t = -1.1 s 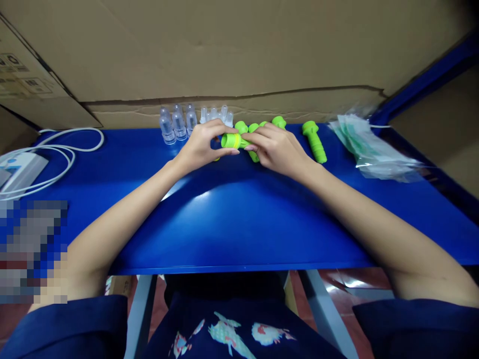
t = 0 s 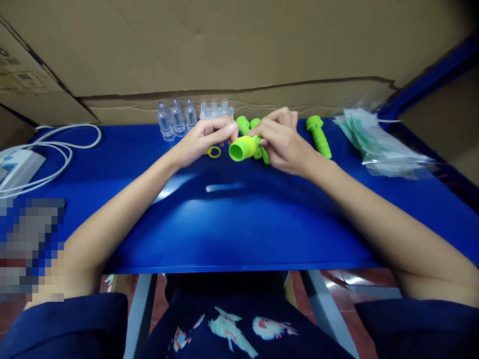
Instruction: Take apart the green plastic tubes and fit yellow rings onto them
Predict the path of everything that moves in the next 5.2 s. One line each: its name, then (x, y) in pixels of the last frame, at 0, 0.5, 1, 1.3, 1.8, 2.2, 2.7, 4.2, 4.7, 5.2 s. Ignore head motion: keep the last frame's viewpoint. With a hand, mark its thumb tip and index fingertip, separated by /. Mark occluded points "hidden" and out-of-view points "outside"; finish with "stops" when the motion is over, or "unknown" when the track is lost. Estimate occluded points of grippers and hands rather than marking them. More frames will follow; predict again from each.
green plastic tube: (253, 146) (258, 134) (260, 128) (257, 131) (258, 132) (272, 122) (395, 35) (316, 134) stops
green plastic tube: (319, 137) (319, 137) (319, 137) (319, 137) (319, 137) (319, 137) (319, 137) (341, 137) (356, 127) (401, 89)
yellow ring: (252, 147) (253, 135) (259, 129) (258, 130) (254, 134) (265, 125) (208, 127) hidden hidden hidden
left hand: (240, 129)/(231, 146) (243, 127)/(227, 144) (241, 125)/(225, 141) (241, 122)/(232, 141) (242, 136)/(230, 145) (259, 136)/(237, 136) (217, 135)/(207, 130) unknown
right hand: (254, 139)/(241, 139) (261, 134)/(244, 133) (269, 126)/(252, 128) (264, 131)/(248, 130) (266, 131)/(251, 130) (274, 123)/(260, 114) (373, 45)/(370, 62) (313, 129)/(320, 135) (325, 116)/(324, 126) (342, 97)/(331, 94)

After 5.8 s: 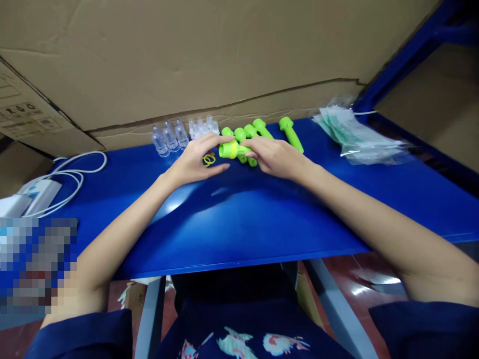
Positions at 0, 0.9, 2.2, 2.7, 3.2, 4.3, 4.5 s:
green plastic tube: (241, 151) (225, 161) (216, 137) (251, 103) hidden (269, 133) (268, 133)
yellow ring: (234, 150) (227, 162) (223, 137) (207, 149) (200, 155) hidden hidden
left hand: (230, 167)/(234, 143) (231, 172)/(222, 159) (211, 133)/(211, 145) (202, 132)/(200, 147) (206, 152)/(205, 145) (199, 162)/(205, 156) (197, 161)/(203, 155)
right hand: (244, 154)/(232, 149) (237, 161)/(230, 161) (215, 111)/(228, 129) (252, 93)/(267, 109) unknown

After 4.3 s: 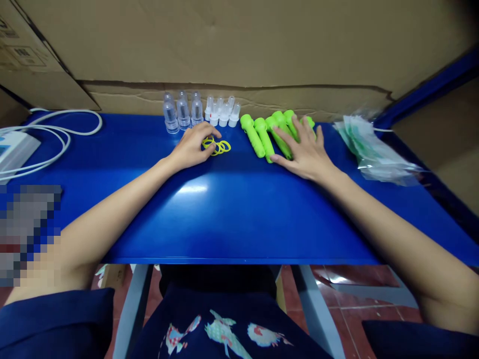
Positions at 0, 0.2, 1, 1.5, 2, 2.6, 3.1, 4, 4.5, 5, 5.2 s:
green plastic tube: (252, 135) (252, 135) (250, 127) (256, 131) (254, 132) (262, 145) (260, 129) (246, 129) (247, 146) (235, 162) (233, 159)
yellow ring: (225, 147) (225, 147) (225, 147) (225, 147) (221, 138) (221, 140) (219, 145) (221, 129) (227, 138) (234, 147) (234, 147)
left hand: (212, 145)/(219, 140) (209, 144)/(216, 138) (204, 145)/(215, 138) (215, 147)/(218, 145) (219, 146)/(216, 147) (221, 149)/(218, 148) (217, 144)/(220, 144) (225, 124)/(224, 124) (246, 144)/(238, 139) (161, 168)/(161, 142) (96, 185)/(64, 167)
right hand: (268, 155)/(272, 128) (253, 155)/(252, 128) (251, 141)/(244, 129) (251, 140)/(250, 142) (246, 147)/(244, 143) (249, 143)/(245, 153) (247, 150)/(241, 140) (242, 142)/(241, 129) (236, 153)/(236, 140) (237, 159)/(229, 158) (237, 160)/(229, 158)

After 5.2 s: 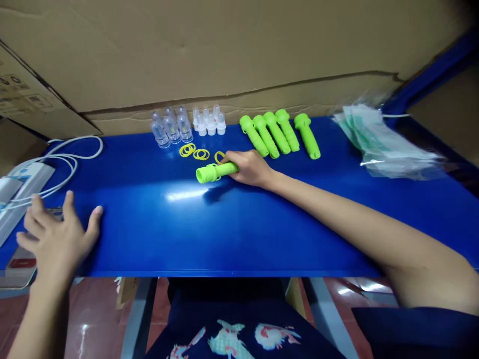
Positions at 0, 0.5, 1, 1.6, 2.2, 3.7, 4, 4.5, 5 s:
green plastic tube: (217, 171) (218, 167) (239, 139) (243, 133) (229, 143) (232, 141) (234, 142) (233, 146) (234, 147)
yellow ring: (220, 157) (220, 157) (216, 142) (211, 126) (215, 138) (215, 133) (216, 137) (214, 141) (215, 142)
left hand: (98, 204)/(72, 190) (125, 193)/(111, 163) (228, 141)/(229, 143) (213, 129)/(213, 131) (217, 134)/(221, 135) (215, 134)/(218, 131) (215, 141)/(219, 133) (214, 148)/(215, 138) (216, 150)/(215, 140)
right hand: (228, 167)/(221, 166) (227, 166)/(222, 164) (229, 146)/(234, 147) (232, 143)/(235, 140) (220, 154)/(232, 152) (224, 152)/(236, 152) (224, 152)/(236, 151) (225, 154)/(237, 149) (227, 155)/(238, 148)

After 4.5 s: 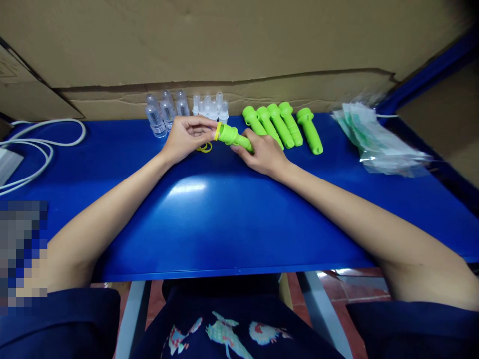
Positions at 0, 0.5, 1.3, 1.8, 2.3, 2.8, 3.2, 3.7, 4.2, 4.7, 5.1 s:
green plastic tube: (235, 138) (236, 139) (236, 138) (236, 136) (238, 139) (240, 142) (244, 145) (242, 167) (229, 159) (217, 155) (216, 154)
yellow ring: (218, 131) (218, 132) (220, 130) (221, 125) (224, 129) (226, 134) (229, 125) (230, 134) (235, 127) (231, 128) (235, 126)
left hand: (219, 138)/(218, 128) (222, 140)/(219, 130) (221, 141)/(219, 127) (222, 132)/(223, 122) (224, 133)/(224, 125) (228, 133)/(226, 129) (227, 123)/(230, 125) (234, 129)/(228, 140) (242, 137)/(242, 135) (238, 151)/(233, 130) (234, 153)/(235, 127)
right hand: (228, 147)/(238, 142) (229, 148)/(239, 140) (230, 147)/(240, 140) (229, 142)/(236, 142) (233, 146)/(217, 118) (233, 150)/(218, 124) (224, 142)/(224, 113) (233, 134)/(223, 135) (229, 138)/(231, 135) (234, 135)/(232, 130) (228, 149)/(232, 133)

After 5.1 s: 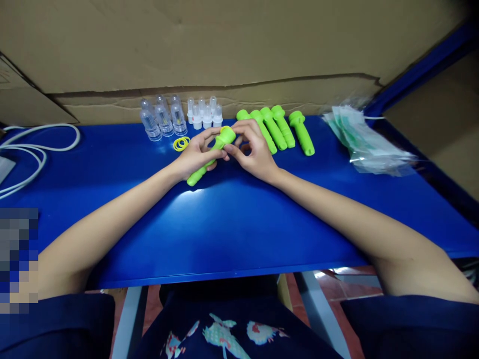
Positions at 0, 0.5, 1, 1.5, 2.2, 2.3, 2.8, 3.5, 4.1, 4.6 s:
yellow ring: (228, 130) (229, 130) (232, 130) (230, 129) (226, 126) (226, 125) (232, 132) (230, 134) (228, 135) (217, 125)
left hand: (228, 155)/(228, 131) (228, 157)/(224, 129) (231, 154)/(223, 128) (231, 154)/(224, 126) (231, 151)/(225, 122) (231, 152)/(224, 122) (235, 158)/(229, 128) (234, 158)/(223, 134) (235, 160)/(225, 130) (225, 147)/(210, 125)
right hand: (222, 152)/(225, 136) (223, 152)/(227, 136) (225, 147)/(234, 135) (224, 145)/(230, 134) (224, 146)/(226, 129) (225, 146)/(226, 127) (229, 141)/(228, 132) (225, 141)/(235, 138) (227, 141)/(233, 140) (224, 146)/(218, 139)

